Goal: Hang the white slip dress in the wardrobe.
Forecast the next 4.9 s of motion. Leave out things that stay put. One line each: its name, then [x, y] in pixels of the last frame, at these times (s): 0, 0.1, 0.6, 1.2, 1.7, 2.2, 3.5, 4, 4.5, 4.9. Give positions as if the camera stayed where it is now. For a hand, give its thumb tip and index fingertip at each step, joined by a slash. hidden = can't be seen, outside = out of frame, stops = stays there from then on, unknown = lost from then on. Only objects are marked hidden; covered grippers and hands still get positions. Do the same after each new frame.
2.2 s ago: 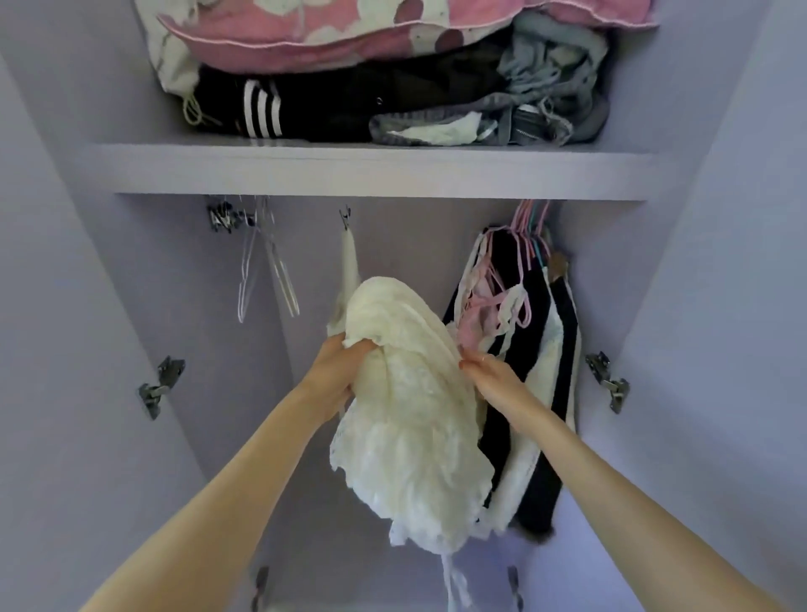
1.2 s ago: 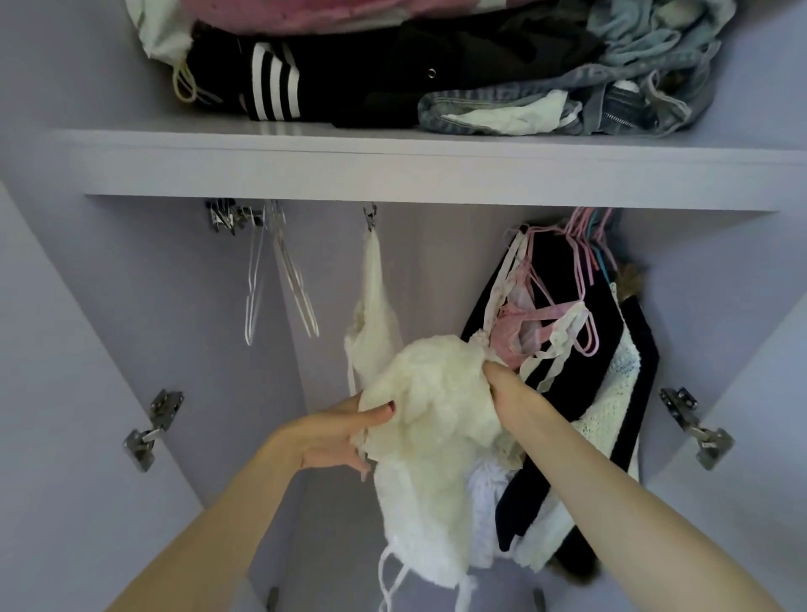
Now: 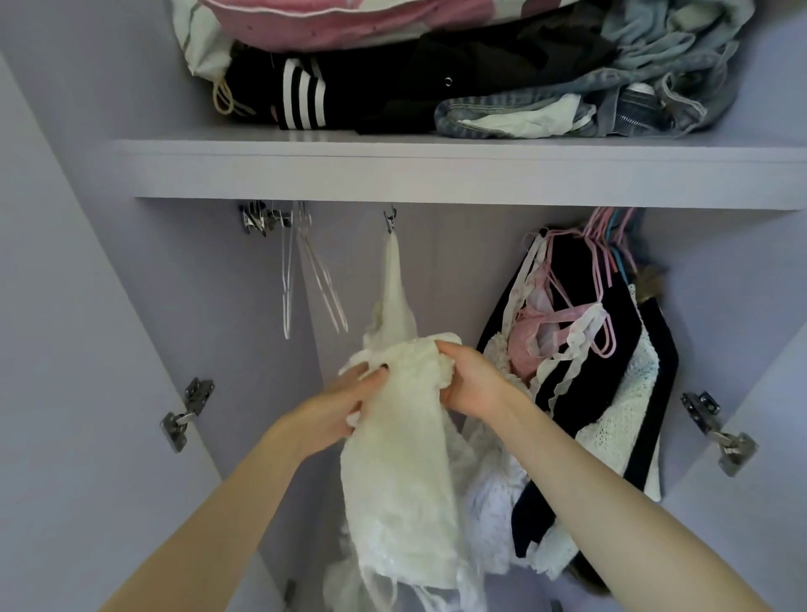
white slip dress: [401, 461] [401, 464] [412, 476] [396, 478] [424, 483] [430, 464] [243, 422] [263, 412] [312, 452] [347, 471]
white wire hanger: hidden hidden hidden hidden hidden hidden [315, 281] [356, 267] [397, 327] [432, 373]
left hand: [394, 368]/[388, 372] [408, 404]/[416, 404] [372, 394]/[380, 393] [405, 382]/[402, 401] [362, 416]/[349, 438] [404, 397]/[393, 398] [248, 322]/[242, 321] [269, 325]/[264, 325] [297, 333]/[300, 346] [325, 351]/[330, 360]
right hand: [426, 347]/[417, 349] [428, 340]/[428, 338] [426, 400]/[415, 422] [407, 361]/[404, 361] [446, 349]/[445, 352] [435, 356]/[422, 349] [308, 271]/[308, 275] [346, 252]/[343, 245] [398, 307]/[409, 328] [459, 335]/[447, 363]

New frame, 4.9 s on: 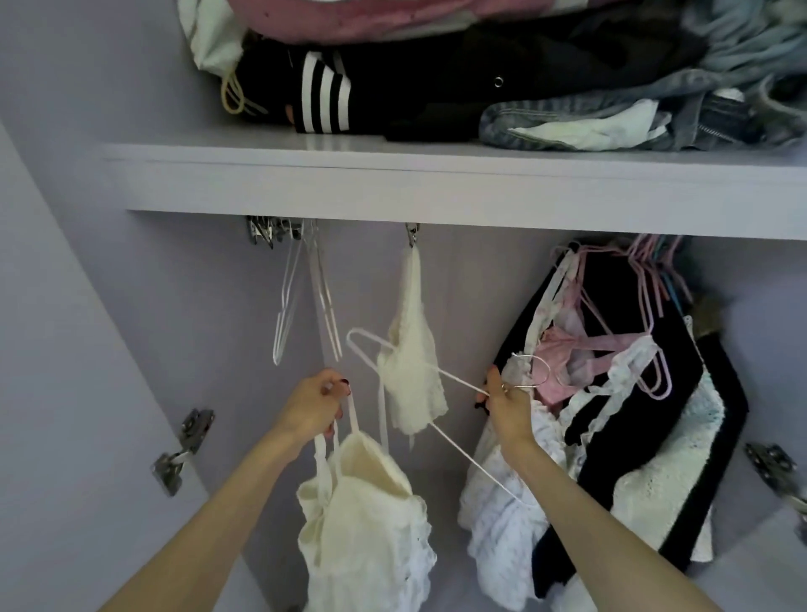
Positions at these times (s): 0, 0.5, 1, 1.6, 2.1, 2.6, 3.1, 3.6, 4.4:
white slip dress: [366, 530] [378, 530] [381, 538] [407, 539] [435, 536] [434, 534] [451, 514] [520, 476] [527, 446]
white wire hanger: [460, 410] [474, 424] [468, 442] [531, 357] [454, 380] [434, 410] [472, 386] [594, 349] [603, 323]
left hand: [341, 384]/[347, 395] [375, 390]/[381, 402] [359, 439]/[378, 425] [382, 413]/[398, 421] [397, 414]/[389, 416] [420, 430]/[439, 437] [472, 413]/[475, 415] [501, 293]/[526, 235] [492, 274]/[533, 198]
right hand: [490, 367]/[478, 400] [482, 368]/[482, 411] [467, 386]/[466, 404] [511, 345]/[520, 347] [484, 321]/[487, 321] [455, 336]/[466, 335] [472, 368]/[474, 372] [606, 316]/[590, 320] [631, 292]/[627, 303]

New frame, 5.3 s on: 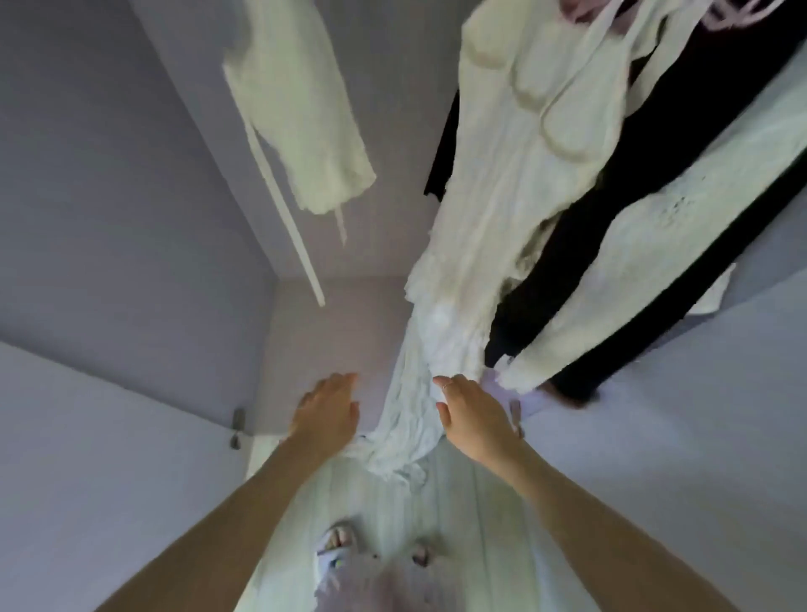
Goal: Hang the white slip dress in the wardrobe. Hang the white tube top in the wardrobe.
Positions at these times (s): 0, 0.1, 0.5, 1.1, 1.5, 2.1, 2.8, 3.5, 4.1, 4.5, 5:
white slip dress: [485, 215] [485, 215] [464, 339] [440, 340] [488, 212] stops
left hand: [355, 396]/[357, 368] [348, 422]/[352, 397] [374, 450]/[367, 421] [386, 410]/[379, 405] [388, 369]/[380, 340] [376, 474]/[383, 462] outside outside outside outside outside
right hand: [439, 395]/[435, 367] [434, 420]/[434, 398] [419, 422]/[461, 415] [416, 391]/[409, 387] [412, 364]/[410, 362] [407, 489]/[414, 484] outside outside outside outside outside

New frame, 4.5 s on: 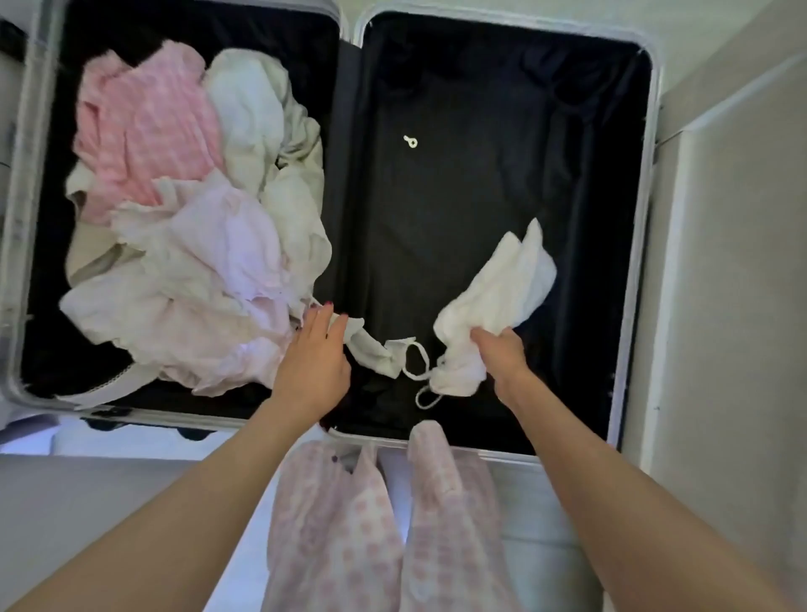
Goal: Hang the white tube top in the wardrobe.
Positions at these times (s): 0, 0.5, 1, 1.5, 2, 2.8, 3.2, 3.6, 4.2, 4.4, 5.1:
white tube top with straps: [492, 309] [543, 501] hidden hidden hidden hidden hidden hidden hidden hidden hidden
left hand: [336, 350]/[340, 307] outside/[284, 358] unknown
right hand: [472, 331]/[477, 324] [690, 451]/[598, 393] unknown

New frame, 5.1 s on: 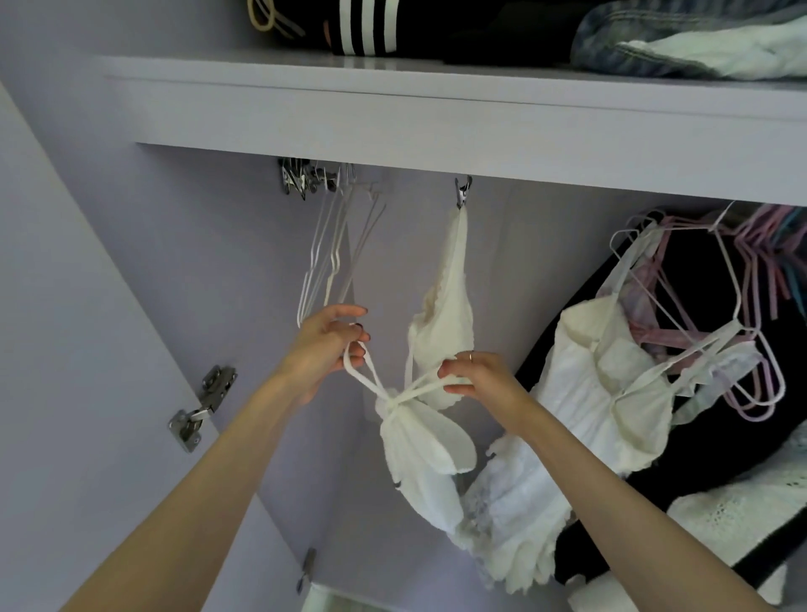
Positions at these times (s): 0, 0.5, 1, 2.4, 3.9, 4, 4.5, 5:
white tube top with straps: [422, 452] [376, 468] [343, 465] [251, 427] [288, 511] [292, 504] [310, 487] [346, 494]
metal clip hook: hidden hidden hidden [316, 170] [342, 308] [355, 310] [379, 317] [375, 325]
left hand: [356, 334]/[368, 313] [400, 361]/[394, 329] [295, 315]/[292, 291] [241, 293]/[243, 270] [302, 311]/[301, 306] [312, 318]/[306, 313] [337, 337]/[340, 330] [354, 327]/[347, 332]
right hand: [440, 367]/[439, 376] [407, 326]/[397, 329] [362, 300]/[347, 300] [303, 171]/[313, 185] [324, 301]/[304, 323] [340, 303]/[331, 318] [369, 308]/[362, 330] [362, 322]/[361, 340]

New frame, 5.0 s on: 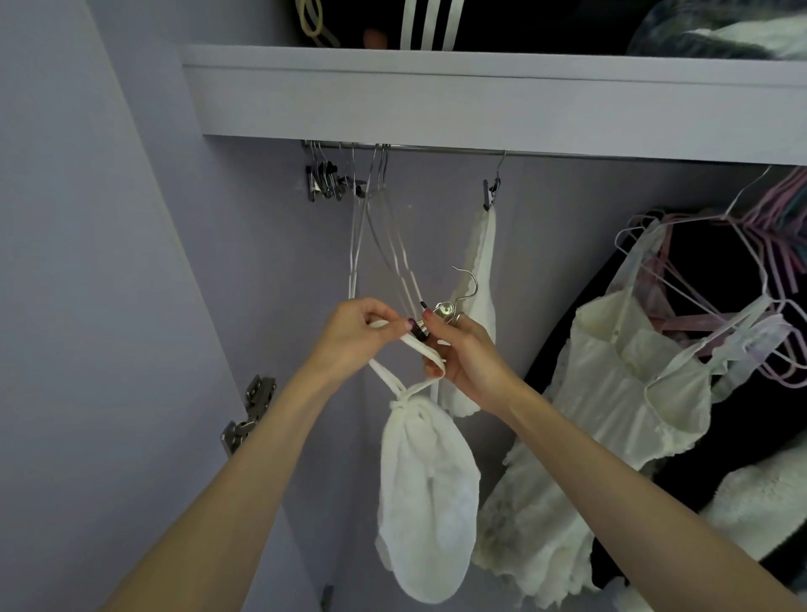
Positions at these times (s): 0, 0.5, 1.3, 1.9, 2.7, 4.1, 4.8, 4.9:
white tube top with straps: [426, 492] [386, 481] [415, 500] [481, 472] [429, 353] [435, 354] hidden hidden
metal clip hook: [436, 317] [424, 327] [423, 348] [491, 294] [459, 186] [482, 195] hidden hidden
left hand: [415, 320]/[408, 325] [405, 328]/[408, 335] [401, 332]/[405, 340] [422, 281]/[346, 247] [365, 288]/[347, 263] [503, 448]/[502, 417] unknown
right hand: [421, 314]/[423, 332] [433, 307]/[423, 332] [426, 320]/[432, 345] [473, 289]/[492, 296] [465, 180]/[474, 189] [568, 488]/[563, 484] unknown

